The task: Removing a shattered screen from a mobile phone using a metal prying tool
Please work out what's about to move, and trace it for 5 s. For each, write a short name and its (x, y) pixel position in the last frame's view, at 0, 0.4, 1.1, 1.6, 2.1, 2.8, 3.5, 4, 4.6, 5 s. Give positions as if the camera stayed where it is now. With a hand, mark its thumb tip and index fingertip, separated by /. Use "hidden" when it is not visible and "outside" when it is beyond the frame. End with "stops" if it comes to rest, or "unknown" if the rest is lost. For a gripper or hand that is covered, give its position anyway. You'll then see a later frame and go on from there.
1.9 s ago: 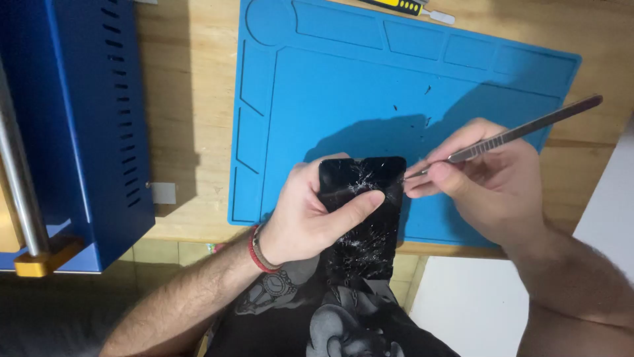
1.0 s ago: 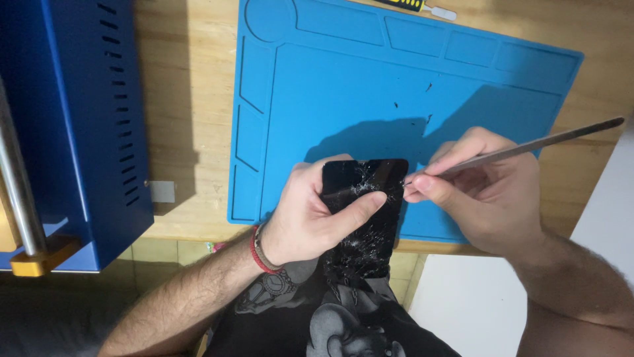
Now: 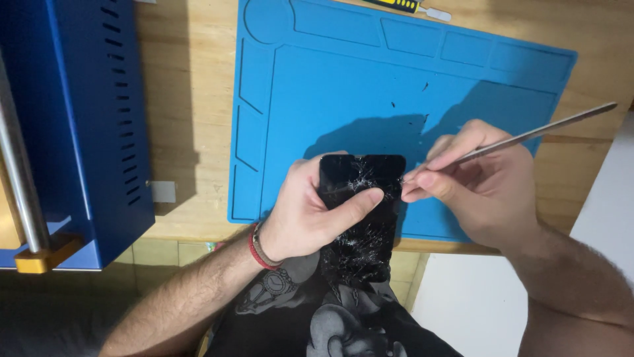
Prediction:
metal scalpel prying tool: (510, 142) (511, 146) (511, 144) (527, 108) (531, 105) (506, 123) (552, 101) (496, 111) (530, 114) (507, 146)
right hand: (419, 177)/(432, 168) (417, 180)/(431, 170) (417, 186)/(430, 175) (454, 136)/(461, 132) (451, 114)/(466, 113) (447, 83)/(451, 89) (474, 63)/(474, 63) (454, 83)/(447, 66) (459, 137)/(448, 129) (421, 175)/(434, 165)

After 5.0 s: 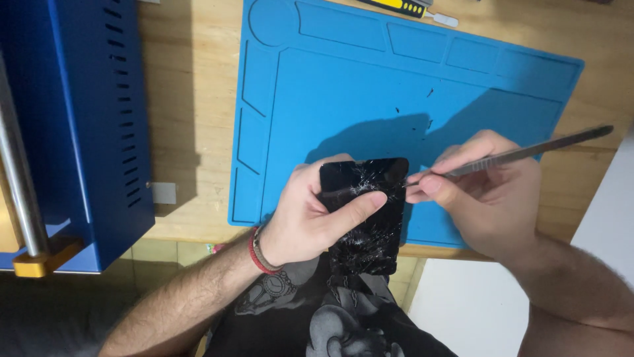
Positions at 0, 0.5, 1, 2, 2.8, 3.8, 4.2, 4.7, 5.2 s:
shattered black phone screen: (364, 216) (359, 221) (353, 224) (355, 226) (354, 227) (356, 225) (361, 224) stops
metal scalpel prying tool: (510, 157) (503, 238) (440, 242) (450, 255) (439, 250) (503, 233) (470, 216) (482, 175) (496, 168)
right hand: (423, 183)/(437, 173) (435, 208)/(426, 203) (408, 211)/(408, 205) (407, 213)/(415, 206) (403, 208)/(410, 206) (445, 186)/(455, 185) (397, 192)/(408, 184) (436, 126)/(440, 132) (439, 125)/(447, 118)

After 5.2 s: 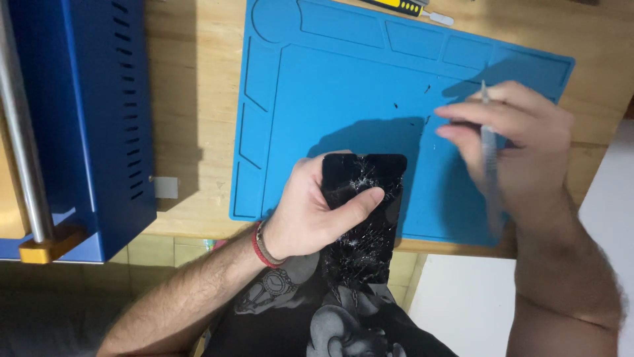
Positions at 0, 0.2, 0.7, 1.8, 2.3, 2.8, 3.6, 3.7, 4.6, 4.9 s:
metal scalpel prying tool: (489, 159) (561, 154) (495, 137) (511, 156) (510, 156) (513, 157) (511, 158) (511, 160) (511, 153) (510, 153)
right hand: (434, 118)/(441, 111) (525, 115)/(457, 115) (443, 154)/(429, 145) (421, 169)/(448, 162) (419, 169)/(447, 163) (420, 171)/(450, 163) (417, 175)/(442, 172) stops

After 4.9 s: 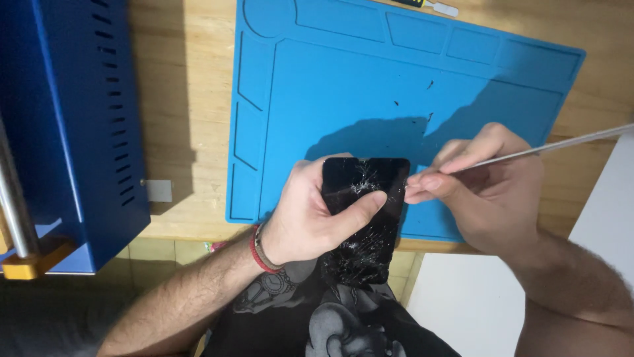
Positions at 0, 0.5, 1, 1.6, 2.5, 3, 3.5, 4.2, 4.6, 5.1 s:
metal scalpel prying tool: (521, 154) (523, 155) (520, 148) (523, 154) (544, 121) (463, 164) (494, 152) (490, 141) (527, 156) (537, 167)
left hand: (381, 192)/(365, 202) (383, 194)/(368, 201) (384, 194)/(376, 197) (382, 193)/(363, 201) (383, 191)/(353, 201) (386, 196)/(352, 206) (382, 195)/(360, 201) (384, 193)/(362, 200) (385, 193)/(360, 201) (383, 189)/(364, 197)
right hand: (423, 178)/(449, 174) (423, 178)/(450, 172) (428, 173)/(449, 167) (419, 181)/(447, 174) (486, 128)/(488, 121) (403, 183)/(414, 185) (427, 163)/(423, 163) (446, 128)/(444, 130) (445, 143)/(471, 156) (481, 131)/(515, 172)

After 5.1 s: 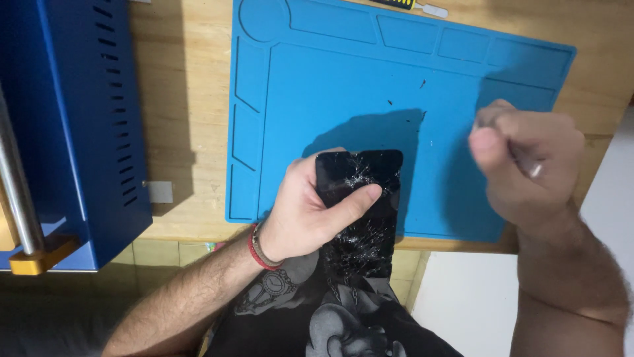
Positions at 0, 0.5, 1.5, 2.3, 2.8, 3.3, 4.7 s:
shattered black phone screen: (359, 213) (369, 174) (346, 137) (339, 135) (338, 133) (331, 125) (305, 171)
metal scalpel prying tool: (525, 162) (473, 155) (519, 129) (513, 146) (516, 144) (511, 159) (453, 170)
left hand: (376, 187)/(359, 195) (323, 174)/(343, 133) (382, 196)/(345, 210) (380, 191)/(349, 213) (376, 188)/(351, 202) (365, 173)/(358, 194) (349, 189)/(357, 169)
right hand: (471, 128)/(505, 167) (408, 181)/(448, 200) (511, 128)/(447, 162) (427, 173)/(442, 168) (446, 157)/(454, 153) (454, 154)/(431, 151) (400, 188)/(406, 190)

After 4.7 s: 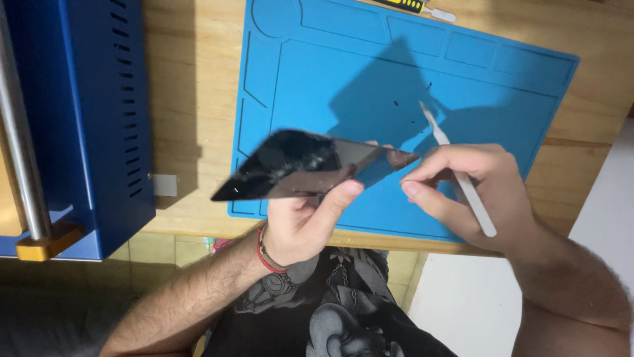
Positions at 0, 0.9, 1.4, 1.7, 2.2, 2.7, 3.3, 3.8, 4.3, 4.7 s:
shattered black phone screen: (312, 167) (312, 114) (405, 228) (393, 237) (395, 207) (398, 206) (416, 210) (417, 221) (416, 200) (427, 186)
metal scalpel prying tool: (458, 171) (500, 129) (511, 151) (453, 169) (539, 116) (509, 131) (493, 159) (487, 168) (495, 144) (512, 131)
left hand: (355, 186)/(364, 167) (346, 162)/(335, 180) (372, 181)/(424, 169) (404, 249)/(412, 139) (393, 206)/(397, 135) (393, 206)/(405, 152) (360, 166)/(387, 136) (376, 181)/(379, 178) (359, 165)/(364, 174) (381, 183)/(375, 131)
right hand: (405, 187)/(411, 190) (442, 138)/(431, 124) (471, 173)/(458, 174) (405, 186)/(394, 187) (453, 119)/(472, 124) (456, 130)/(466, 158) (443, 174)/(445, 172) (433, 186)/(442, 192) (451, 163)/(457, 171) (469, 143)/(472, 154)

